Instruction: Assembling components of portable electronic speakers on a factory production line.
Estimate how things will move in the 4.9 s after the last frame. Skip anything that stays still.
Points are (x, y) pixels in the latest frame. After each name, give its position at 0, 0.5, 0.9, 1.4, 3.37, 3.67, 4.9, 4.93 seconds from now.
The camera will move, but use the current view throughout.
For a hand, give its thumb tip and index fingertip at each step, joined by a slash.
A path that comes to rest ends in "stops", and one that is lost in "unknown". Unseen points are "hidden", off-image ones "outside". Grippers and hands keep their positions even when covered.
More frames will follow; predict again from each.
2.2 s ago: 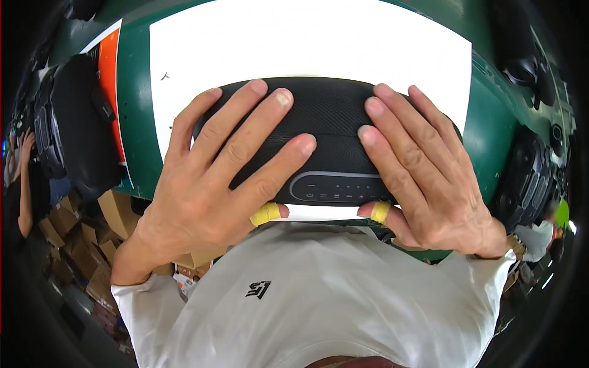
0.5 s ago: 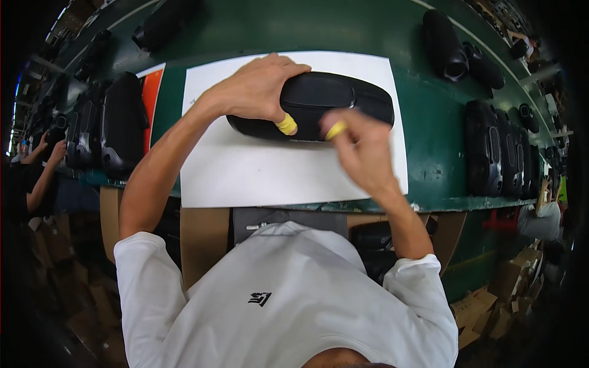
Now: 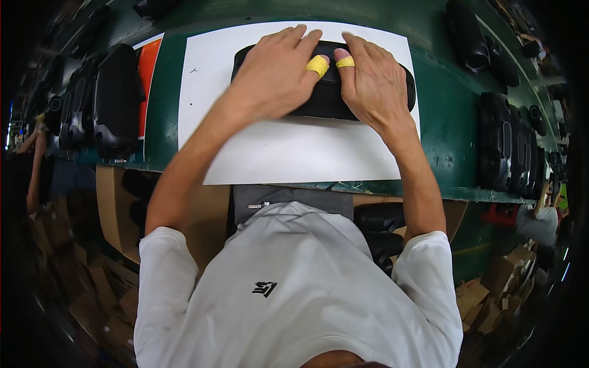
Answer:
black portable speaker with mesh cover: (324, 81) (328, 82) (320, 82) (320, 83) (327, 29) outside outside outside
left hand: (315, 68)/(318, 34) (311, 54)/(309, 40) (306, 51)/(306, 36) (281, 35)/(268, 50) outside/(268, 16) outside outside outside
right hand: (337, 53)/(352, 50) (362, 48)/(365, 55) (381, 46)/(384, 65) (380, 42)/(383, 66) (398, 36)/(405, 34) outside outside outside

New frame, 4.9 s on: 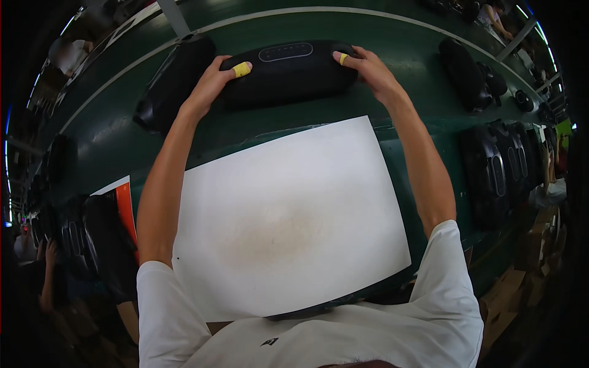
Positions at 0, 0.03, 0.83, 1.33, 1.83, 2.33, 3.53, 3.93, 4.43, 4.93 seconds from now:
black portable speaker with mesh cover: (289, 74) (289, 73) (300, 56) (332, 69) stops
black portable speaker body: (173, 83) (173, 83) (203, 79) (217, 68) (233, 156) (292, 169) (251, 233) stops
black mesh speaker cover: hidden hidden hidden hidden hidden hidden (166, 337) (171, 341) (175, 332) (177, 329)
left hand: (242, 67)/(234, 60) (242, 67)/(234, 60) (220, 20)/(218, 18) (180, 35)/(180, 45) (148, 170)/(149, 178) (182, 284)/(178, 272) (180, 347)/(177, 336) (180, 348)/(181, 337) (185, 345)/(184, 336) (185, 345)/(189, 333)
right hand: (334, 57)/(344, 51) (332, 57)/(343, 52) (340, 49)/(361, 28) (225, 62)/(255, 64) (308, 106)/(301, 116) (375, 156)/(365, 143) (194, 349)/(189, 340) (192, 347)/(196, 347) (181, 332)/(183, 331) (174, 327)/(165, 322)

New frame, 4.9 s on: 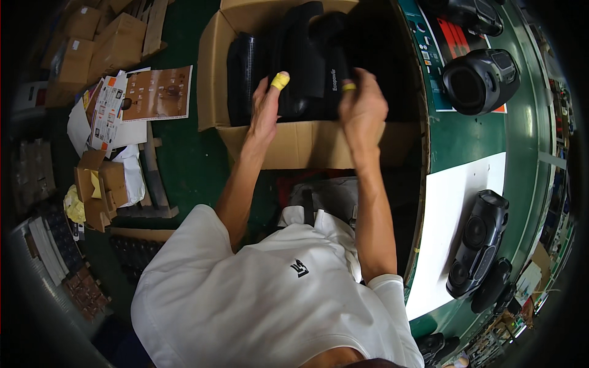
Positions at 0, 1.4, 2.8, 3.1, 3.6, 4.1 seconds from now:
black mesh speaker cover: (302, 63) (329, 84) (352, 65) (305, 52) (329, 37) (278, 34)
left hand: (280, 74)/(281, 75) (323, 62)/(330, 72) (330, 57)/(340, 57) (285, 49)/(296, 51) (331, 88)/(342, 69) (247, 42)/(261, 38)
right hand: (348, 83)/(357, 68) (334, 76)/(342, 84) (380, 80)/(391, 76) (365, 59)/(382, 48) (349, 75)/(359, 68) (353, 61)/(365, 59)

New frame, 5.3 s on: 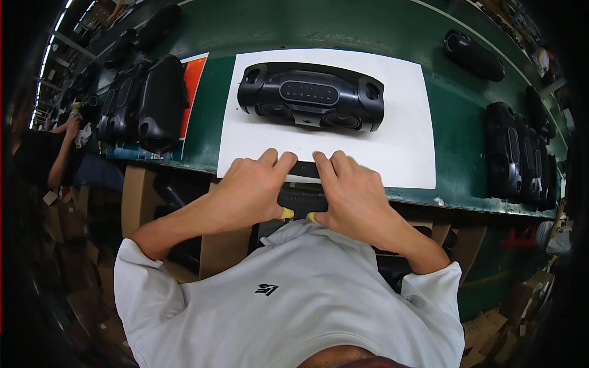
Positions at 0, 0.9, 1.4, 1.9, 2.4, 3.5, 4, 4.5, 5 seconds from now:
black portable speaker body: (311, 97) (311, 97) (311, 97) (311, 97) (311, 108) (316, 109) (317, 105) (311, 108) (312, 104)
black mesh speaker cover: (302, 187) (299, 114) (310, 94) (308, 93) (311, 102) (317, 99) (327, 91) (315, 91) (306, 99)
left hand: (280, 204)/(285, 166) (256, 150)/(276, 87) (265, 124)/(279, 76) (265, 115)/(287, 79) (329, 77)/(323, 80) (340, 87)/(336, 75) (335, 100)/(342, 82) (337, 99)/(339, 80) (241, 117)/(231, 107)
right hand: (320, 211)/(324, 170) (342, 162)/(359, 102) (353, 134)/(360, 88) (345, 131)/(352, 88) (344, 130)/(349, 88) (345, 102)/(363, 81) (356, 116)/(364, 96) (354, 113)/(362, 93) (371, 143)/(381, 128)

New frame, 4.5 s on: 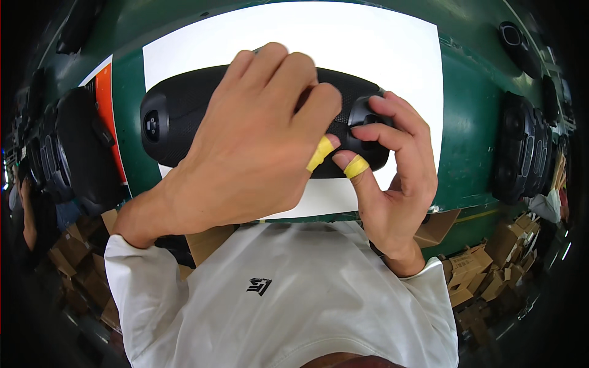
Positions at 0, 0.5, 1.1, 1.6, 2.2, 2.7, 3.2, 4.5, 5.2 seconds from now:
black portable speaker body: (271, 121) (274, 105) (274, 105) (274, 105) (274, 105) (274, 105) (274, 105) (274, 117) (278, 114)
black mesh speaker cover: (271, 129) (260, 130) (268, 119) (273, 122) (267, 167) (270, 153) (268, 155) (273, 134) (264, 131)
left hand: (314, 139)/(317, 111) (175, 166)/(157, 160) (191, 154)/(175, 151) (186, 166)/(173, 164) (174, 221)/(157, 185) (158, 212)/(146, 173) (156, 213)/(143, 179) (191, 169)/(176, 161) (195, 169)/(157, 159)
right hand: (343, 155)/(360, 128) (364, 184)/(383, 171) (354, 180)/(364, 169) (365, 172)/(380, 161) (362, 183)/(384, 165) (356, 174)/(381, 166) (353, 176)/(377, 167) (345, 137)/(359, 82) (343, 148)/(353, 99)

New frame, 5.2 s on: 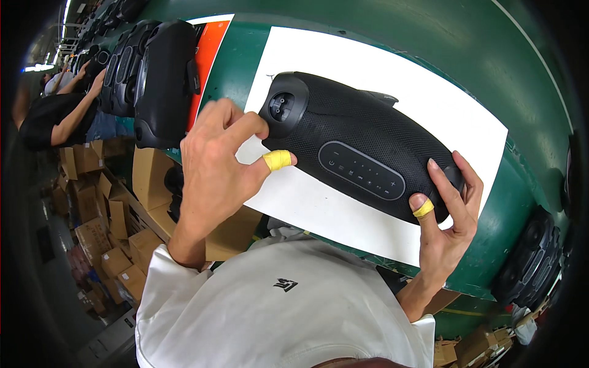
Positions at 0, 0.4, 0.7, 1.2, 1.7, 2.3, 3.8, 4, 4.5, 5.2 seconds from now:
black portable speaker body: (361, 147) (364, 153) (363, 157) (364, 154) (365, 152) (357, 152) (364, 142) (377, 111) (408, 119) (378, 157)
black mesh speaker cover: (361, 158) (363, 157) (366, 156) (363, 152) (364, 154) (370, 157) (360, 150) (374, 119) (414, 135) (383, 199)
left hand: (279, 159)/(252, 132) (337, 142)/(353, 87) (337, 143)/(363, 99) (327, 142)/(361, 102) (316, 140)/(342, 86) (314, 141)/(333, 82) (349, 82)/(341, 43) (284, 103)/(284, 109) (396, 173)/(378, 88) (369, 196)/(442, 157)
right hand: (408, 198)/(432, 165) (406, 203)/(428, 165) (408, 200)/(403, 158) (414, 202)/(408, 152) (406, 201)/(430, 139) (414, 199)/(443, 145) (390, 171)/(393, 94) (407, 119)/(407, 76) (434, 190)/(429, 124) (424, 223)/(470, 187)

